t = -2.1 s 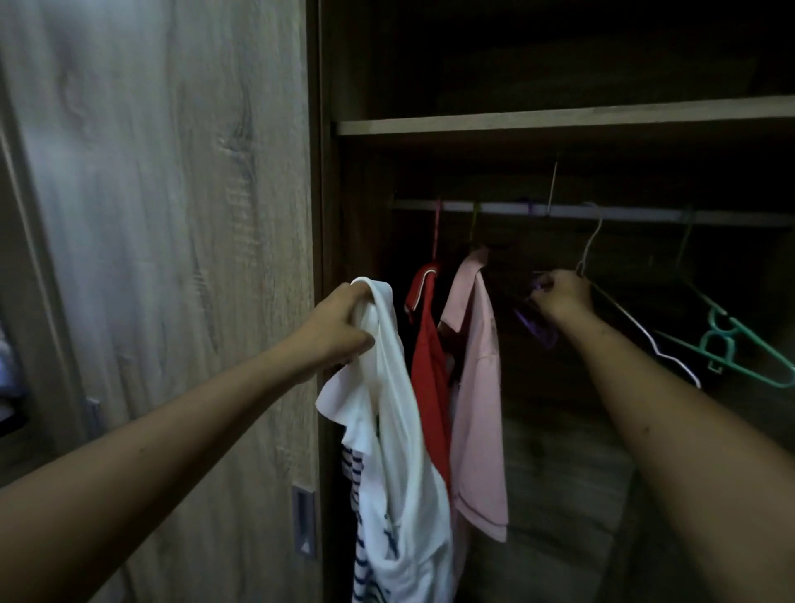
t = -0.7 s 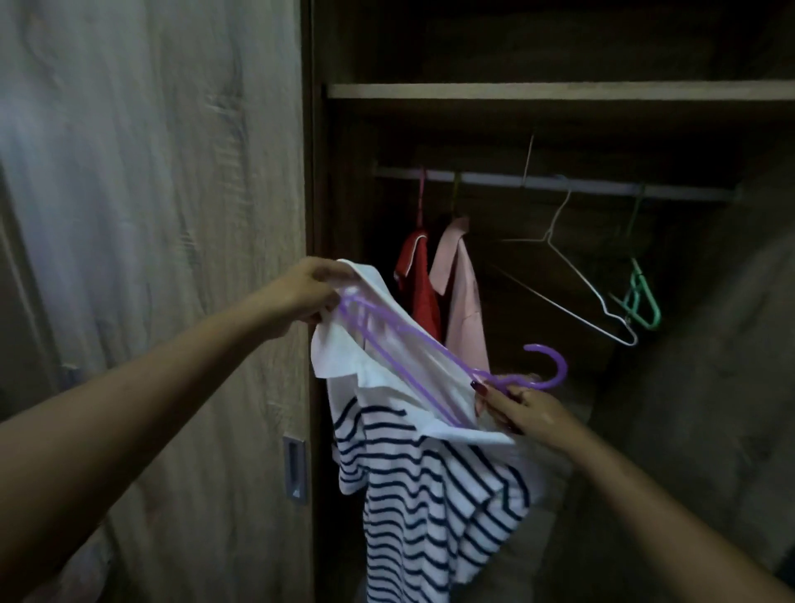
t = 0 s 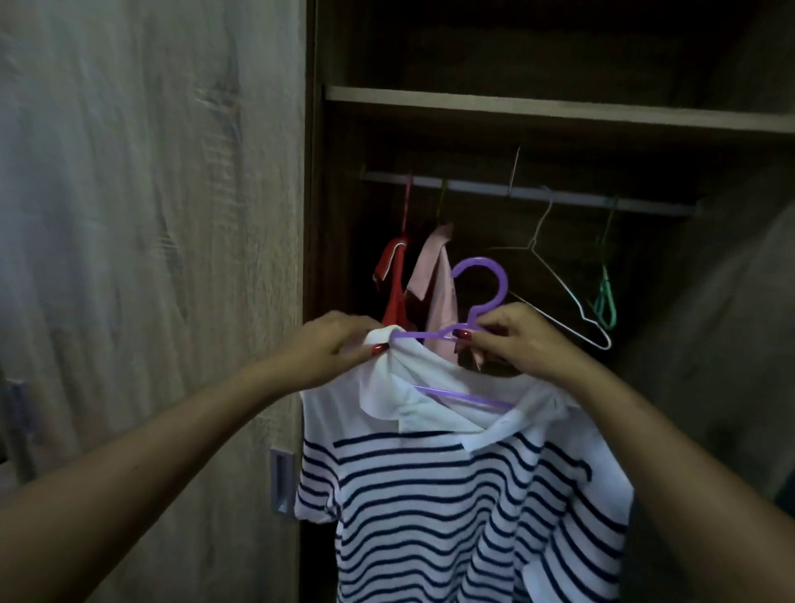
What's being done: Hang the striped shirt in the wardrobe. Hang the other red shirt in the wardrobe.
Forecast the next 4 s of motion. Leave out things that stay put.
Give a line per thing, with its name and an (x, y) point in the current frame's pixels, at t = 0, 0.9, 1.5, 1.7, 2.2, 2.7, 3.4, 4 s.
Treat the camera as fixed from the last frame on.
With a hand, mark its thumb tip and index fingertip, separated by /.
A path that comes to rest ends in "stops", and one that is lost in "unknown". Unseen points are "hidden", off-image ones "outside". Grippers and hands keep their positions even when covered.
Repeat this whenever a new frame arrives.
white polo shirt with navy stripes: (460, 479) (385, 467) (527, 492) (581, 484) (511, 370) (464, 357) (498, 360) (498, 360)
purple plastic hanger: (457, 342) (408, 332) (509, 300) (550, 295) (481, 238) (476, 209) hidden hidden
left hand: (385, 349)/(390, 336) (330, 323)/(339, 319) (441, 287)/(447, 290) (456, 304)/(451, 299) (433, 305)/(408, 319) (430, 316)/(425, 309) (279, 351)/(296, 361) outside
right hand: (459, 338)/(469, 360) (512, 346)/(513, 347) (634, 351)/(617, 361) (681, 353)/(665, 356) (531, 241)/(539, 259) (480, 254)/(479, 260) (339, 295)/(330, 285) outside

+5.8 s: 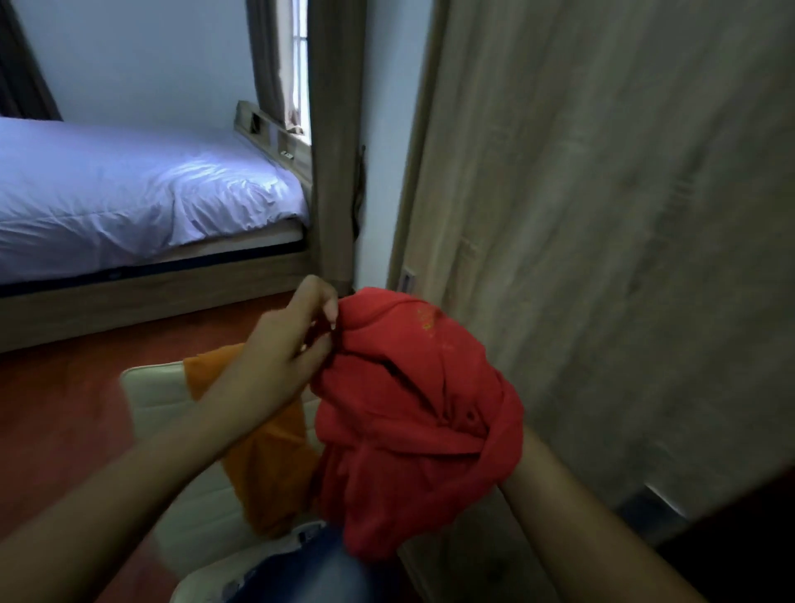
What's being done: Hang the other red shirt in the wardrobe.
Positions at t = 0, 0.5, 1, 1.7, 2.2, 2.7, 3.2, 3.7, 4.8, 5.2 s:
red polo shirt with yellow trim: (410, 416) outside hidden hidden outside hidden hidden hidden hidden hidden
left hand: (324, 345)/(335, 325) outside outside outside outside outside outside outside outside outside

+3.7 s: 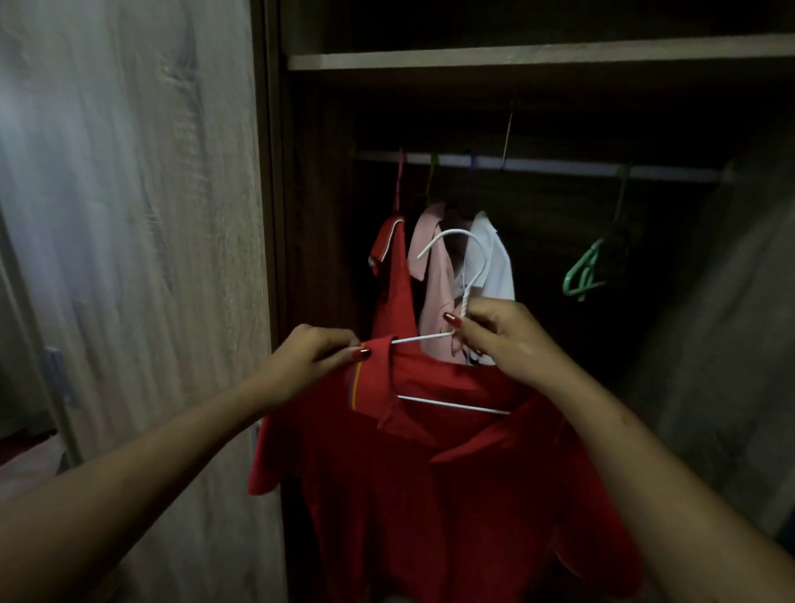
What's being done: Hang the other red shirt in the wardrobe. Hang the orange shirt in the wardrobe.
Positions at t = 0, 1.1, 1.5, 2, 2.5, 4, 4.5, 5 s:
white polo shirt with navy stripes: (489, 267) (461, 265) (436, 289) (443, 340) (462, 319) stops
red polo shirt with yellow trim: (441, 491) (685, 474) (590, 400) (519, 367) (540, 368) stops
white wire hanger: (457, 354) (632, 294) (578, 240) (529, 229) hidden hidden hidden (521, 236)
orange T-shirt: outside outside outside outside outside hidden hidden (336, 415)
left hand: (369, 350)/(360, 365) (448, 306)/(448, 303) (424, 302)/(438, 287) (435, 345)/(435, 331) (262, 347)/(275, 338) unknown
right hand: (449, 319)/(452, 339) outside/(793, 344) (641, 252)/(644, 265) (541, 258)/(539, 269) (301, 265)/(299, 255) unknown

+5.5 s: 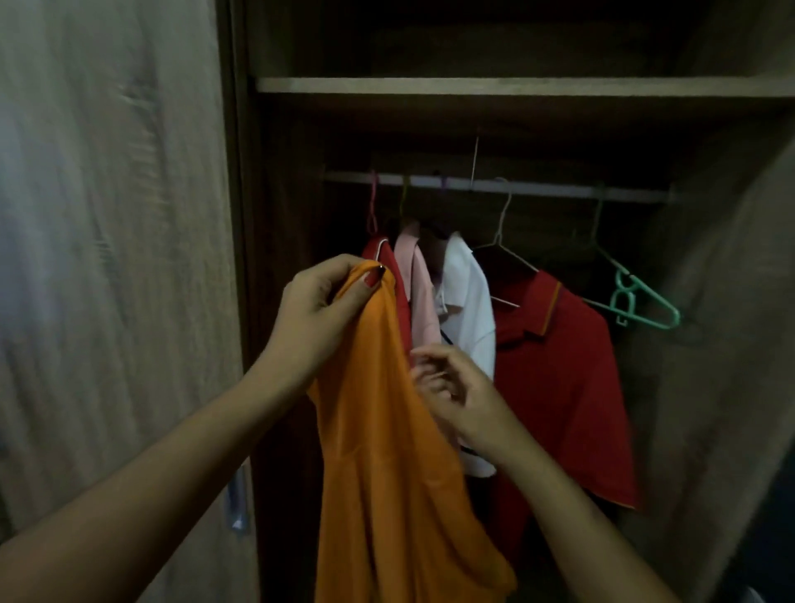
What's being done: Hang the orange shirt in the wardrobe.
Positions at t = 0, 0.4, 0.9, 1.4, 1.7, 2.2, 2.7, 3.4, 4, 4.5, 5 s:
orange T-shirt: (385, 460) (352, 456) (327, 451) (303, 456) (394, 527) (412, 503) (431, 474) (440, 405) (439, 412) (447, 449) (467, 464)
green plastic hanger: (624, 292) (624, 292) (624, 292) (624, 292) (624, 292) (624, 292) (624, 292) (606, 282) (599, 290) (626, 262) (475, 332)
left hand: (372, 269)/(385, 272) (311, 202)/(320, 211) (253, 222)/(264, 232) (216, 212)/(224, 223) (297, 344)/(304, 333) (360, 442)/(368, 447) (379, 376)/(371, 375) (383, 295)/(400, 280) (378, 302)/(416, 296) (389, 329)/(435, 320) (365, 311)/(397, 303)
right hand: (413, 394)/(407, 365) (398, 462)/(394, 456) (392, 430)/(399, 415) (384, 412)/(385, 438) (395, 370)/(389, 377) (441, 340)/(428, 338) (522, 315)/(544, 337) (616, 280)/(618, 279) (596, 312)/(604, 302) (661, 300)/(649, 301) (504, 348)/(490, 349)

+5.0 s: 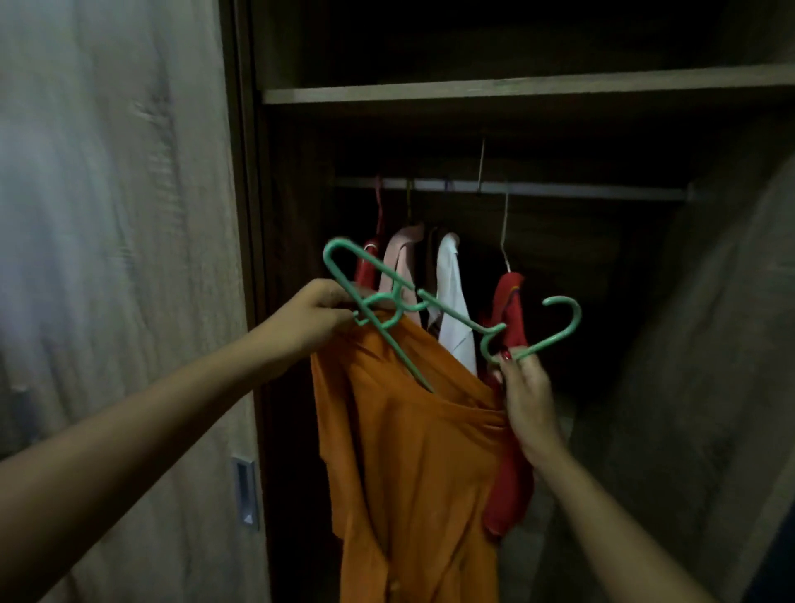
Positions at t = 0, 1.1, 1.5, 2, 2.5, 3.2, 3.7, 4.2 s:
red polo shirt with yellow trim: (509, 404) (509, 404) (509, 404) (509, 404) (509, 404) (509, 404) (505, 390) (502, 381)
orange T-shirt: (416, 466) (425, 514) (429, 500) (412, 488) (397, 494) (467, 499) (588, 512) (782, 533)
green plastic hanger: (453, 336) (427, 405) (446, 369) (404, 354) (382, 363) (465, 356) (584, 330) (688, 307)
left hand: (361, 314)/(392, 306) (373, 388)/(409, 363) (357, 382)/(358, 392) (314, 372)/(318, 369) (298, 373)/(318, 371) (332, 335)/(337, 345) unknown
right hand: (504, 353)/(490, 354) (460, 388)/(462, 400) (479, 346)/(473, 364) (537, 360)/(531, 376) (524, 358)/(511, 356) (606, 392)/(585, 394) unknown

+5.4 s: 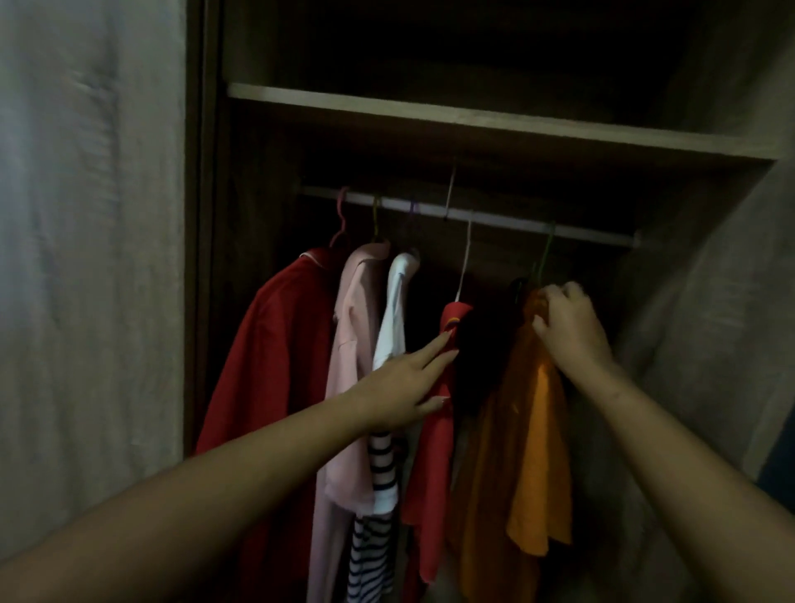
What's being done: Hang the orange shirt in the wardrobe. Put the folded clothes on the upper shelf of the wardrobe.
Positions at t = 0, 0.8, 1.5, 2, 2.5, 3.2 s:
left hand: (444, 397)/(455, 343) outside outside outside outside outside
right hand: (535, 318)/(540, 304) outside outside outside outside outside

